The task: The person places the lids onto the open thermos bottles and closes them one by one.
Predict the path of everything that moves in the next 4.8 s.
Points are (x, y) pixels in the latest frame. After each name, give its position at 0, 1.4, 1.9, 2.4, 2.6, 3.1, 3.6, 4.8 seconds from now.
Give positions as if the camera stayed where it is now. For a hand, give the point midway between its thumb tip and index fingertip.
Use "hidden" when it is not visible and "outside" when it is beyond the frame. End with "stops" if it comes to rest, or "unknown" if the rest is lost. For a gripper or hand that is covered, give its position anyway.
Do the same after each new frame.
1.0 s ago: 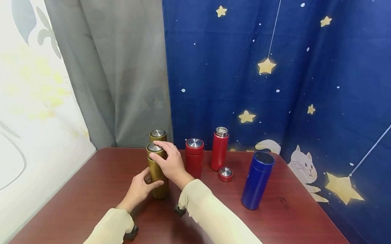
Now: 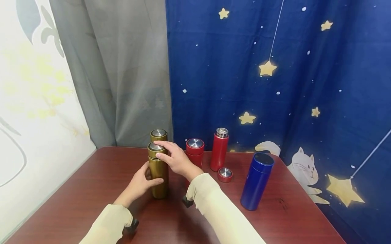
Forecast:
left hand: (156, 169) (155, 162) stops

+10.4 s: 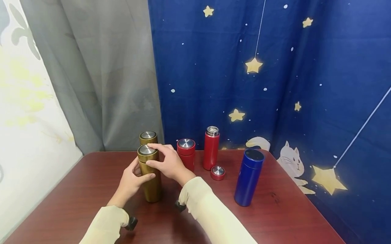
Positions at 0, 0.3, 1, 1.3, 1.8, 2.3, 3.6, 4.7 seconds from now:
right hand: (143, 154) (142, 154) (143, 155) (144, 154) (139, 154) (139, 155) (141, 155) (150, 149)

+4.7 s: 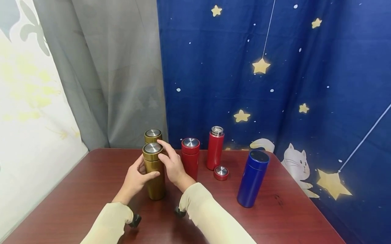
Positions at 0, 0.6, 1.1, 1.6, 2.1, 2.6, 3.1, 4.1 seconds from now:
right hand: (155, 147) (156, 150) (146, 151) (145, 152) (144, 152) (144, 152) (144, 151) (158, 156)

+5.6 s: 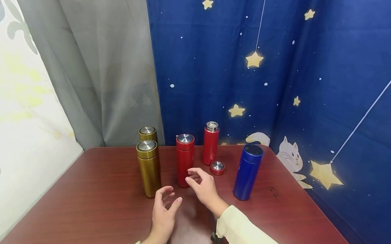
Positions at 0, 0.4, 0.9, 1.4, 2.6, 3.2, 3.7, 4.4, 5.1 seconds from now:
left hand: (172, 192) (179, 193) (189, 188) (195, 178) (202, 162) (201, 158) (199, 157) (199, 152) (201, 148)
right hand: (183, 175) (192, 175) (199, 171) (202, 166) (210, 161) (210, 162) (212, 165) stops

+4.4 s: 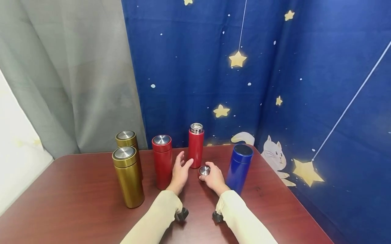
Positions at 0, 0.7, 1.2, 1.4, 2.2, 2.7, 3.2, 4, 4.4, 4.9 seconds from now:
red thermos lid: (205, 172) (203, 174) (205, 174) (205, 173) (207, 169) (206, 163) (205, 160) (210, 152) (211, 149) (206, 144)
red thermos body: (195, 146) (195, 146) (196, 146) (195, 146) (194, 150) (193, 153) (193, 157) (193, 160) (193, 162) (193, 164)
left hand: (184, 155) (186, 151) (188, 145) (191, 142) (190, 145) (189, 149) (188, 152) (188, 155) (189, 157) (189, 159)
right hand: (200, 171) (198, 171) (200, 170) (201, 169) (203, 165) (204, 159) (203, 155) (208, 148) (209, 145) (204, 140)

